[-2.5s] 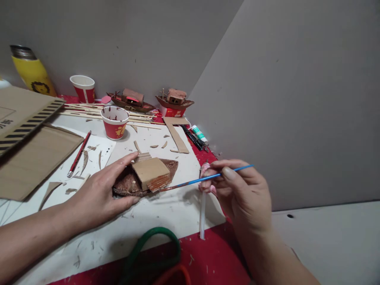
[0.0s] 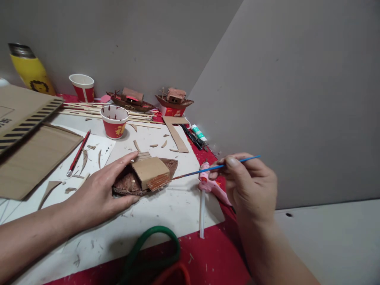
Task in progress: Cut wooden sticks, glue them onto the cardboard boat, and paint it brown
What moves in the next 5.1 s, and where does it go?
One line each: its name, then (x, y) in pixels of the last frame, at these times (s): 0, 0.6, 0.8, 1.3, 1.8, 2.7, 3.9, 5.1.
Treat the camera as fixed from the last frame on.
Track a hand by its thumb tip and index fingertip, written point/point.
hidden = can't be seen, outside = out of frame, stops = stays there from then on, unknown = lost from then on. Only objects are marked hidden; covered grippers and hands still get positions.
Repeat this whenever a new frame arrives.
blue paintbrush: (213, 169) (215, 173) (215, 178) (213, 175) (208, 176) (210, 174) (208, 177) (207, 184)
right hand: (227, 158)/(224, 163) (232, 161)/(229, 165) (231, 167)/(227, 170) (229, 167)/(223, 169) (221, 164)/(216, 171) (224, 163)/(219, 170) (223, 165)/(220, 171) (219, 181)/(217, 181)

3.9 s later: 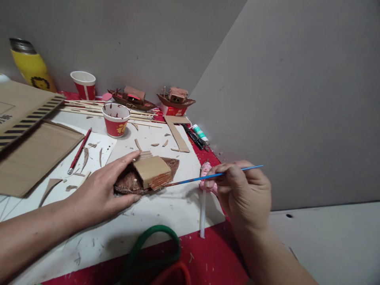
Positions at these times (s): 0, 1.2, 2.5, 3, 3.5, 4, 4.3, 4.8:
blue paintbrush: (211, 177) (211, 184) (204, 185) (210, 179) (221, 170) (217, 175) (222, 173) (230, 173)
right hand: (228, 165)/(224, 171) (223, 182)/(222, 181) (219, 180)/(214, 181) (224, 171)/(217, 172) (235, 162)/(233, 166) (230, 168)/(227, 169) (235, 165)/(230, 168) (243, 166)/(241, 168)

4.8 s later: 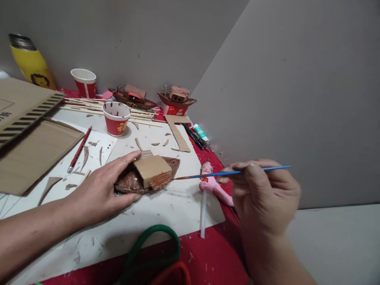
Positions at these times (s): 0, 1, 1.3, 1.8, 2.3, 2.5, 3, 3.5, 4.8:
blue paintbrush: (232, 173) (212, 172) (214, 171) (215, 170) (209, 178) (205, 173) (245, 146) (130, 93) (144, 104)
cardboard boat with tan roof: (148, 175) (143, 165) (144, 165) (145, 164) (144, 162) (144, 162) (144, 165) (142, 168) (139, 163)
short wooden stick: hidden (126, 164) (127, 164) (126, 163) (127, 161) (126, 160) (127, 162) (128, 165) (122, 154)
left hand: (138, 192)/(139, 153) (138, 178)/(128, 139) (138, 176)/(128, 139) (139, 176)/(128, 139) (140, 176)/(128, 138) (139, 175)/(127, 139) (138, 179)/(126, 138) (136, 184)/(126, 140) (130, 168)/(121, 138)
right hand: (245, 166)/(243, 168) (233, 166)/(226, 167) (231, 167)/(223, 165) (228, 169)/(221, 166) (220, 177)/(216, 172) (216, 171)/(209, 169) (277, 140)/(253, 142) (131, 84)/(132, 94) (156, 91)/(153, 94)

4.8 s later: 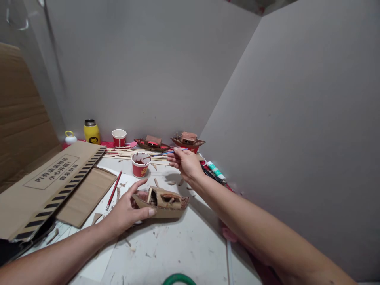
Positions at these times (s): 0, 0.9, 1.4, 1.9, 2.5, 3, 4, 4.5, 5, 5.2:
blue paintbrush: (164, 154) (207, 193) (204, 201) (217, 202) (204, 214) (199, 216) (207, 224) (205, 223) (203, 223) (198, 220)
left hand: (156, 209)/(147, 181) (158, 199)/(148, 180) (159, 204)/(149, 181) (157, 201)/(148, 179) (160, 204)/(150, 181) (158, 206)/(149, 182) (157, 205)/(148, 181) (158, 205)/(149, 181) (159, 206)/(149, 182) (160, 207)/(150, 182)
right hand: (172, 146)/(170, 145) (221, 187)/(218, 191) (214, 197)/(210, 199) (228, 201)/(226, 201) (217, 227)/(210, 214) (212, 229)/(202, 215) (221, 234)/(208, 225) (220, 234)/(205, 225) (219, 236)/(202, 224) (215, 235)/(198, 223)

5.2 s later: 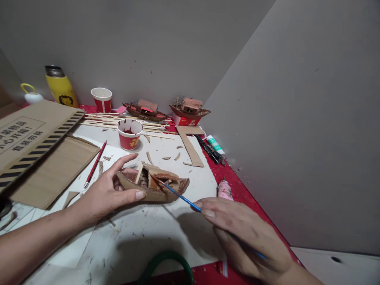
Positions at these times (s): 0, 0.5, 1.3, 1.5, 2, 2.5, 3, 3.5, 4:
blue paintbrush: (198, 208) (207, 218) (215, 215) (219, 212) (190, 215) (186, 228) (200, 219) (200, 211) (197, 211)
cardboard boat with tan roof: (154, 184) (153, 183) (153, 184) (153, 184) (154, 187) (153, 185) (154, 187) (154, 192) (154, 191)
short wooden stick: (139, 174) (138, 173) (137, 173) (137, 173) (143, 181) (145, 181) (146, 189) (144, 193) (136, 191)
left hand: (147, 190)/(137, 157) (146, 188)/(136, 156) (145, 189)/(136, 156) (145, 190)/(136, 156) (150, 198)/(138, 156) (146, 199)/(134, 154) (144, 203)/(136, 156) (143, 207)/(146, 175) (143, 206)/(143, 188)
right hand: (217, 225)/(200, 216) (222, 229)/(204, 226) (238, 225)/(222, 220) (235, 221)/(220, 214) (210, 234)/(191, 226) (207, 242)/(187, 235) (220, 237)/(203, 224) (226, 226)/(212, 215) (220, 216)/(203, 210)

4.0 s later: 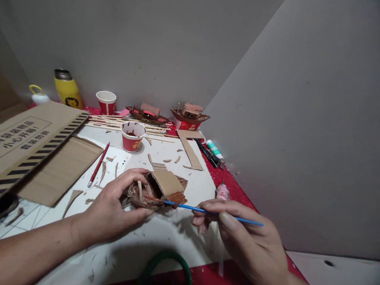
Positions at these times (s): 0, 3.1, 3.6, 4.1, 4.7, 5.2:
blue paintbrush: (199, 210) hidden hidden hidden outside outside
short wooden stick: (140, 191) (141, 193) (146, 199) (144, 198) (169, 206) (170, 197)
left hand: (146, 205)/(146, 188) (116, 211)/(121, 214) (116, 219)/(127, 221) (114, 224)/(128, 227) (154, 231)/(143, 228) (151, 225)/(146, 220)

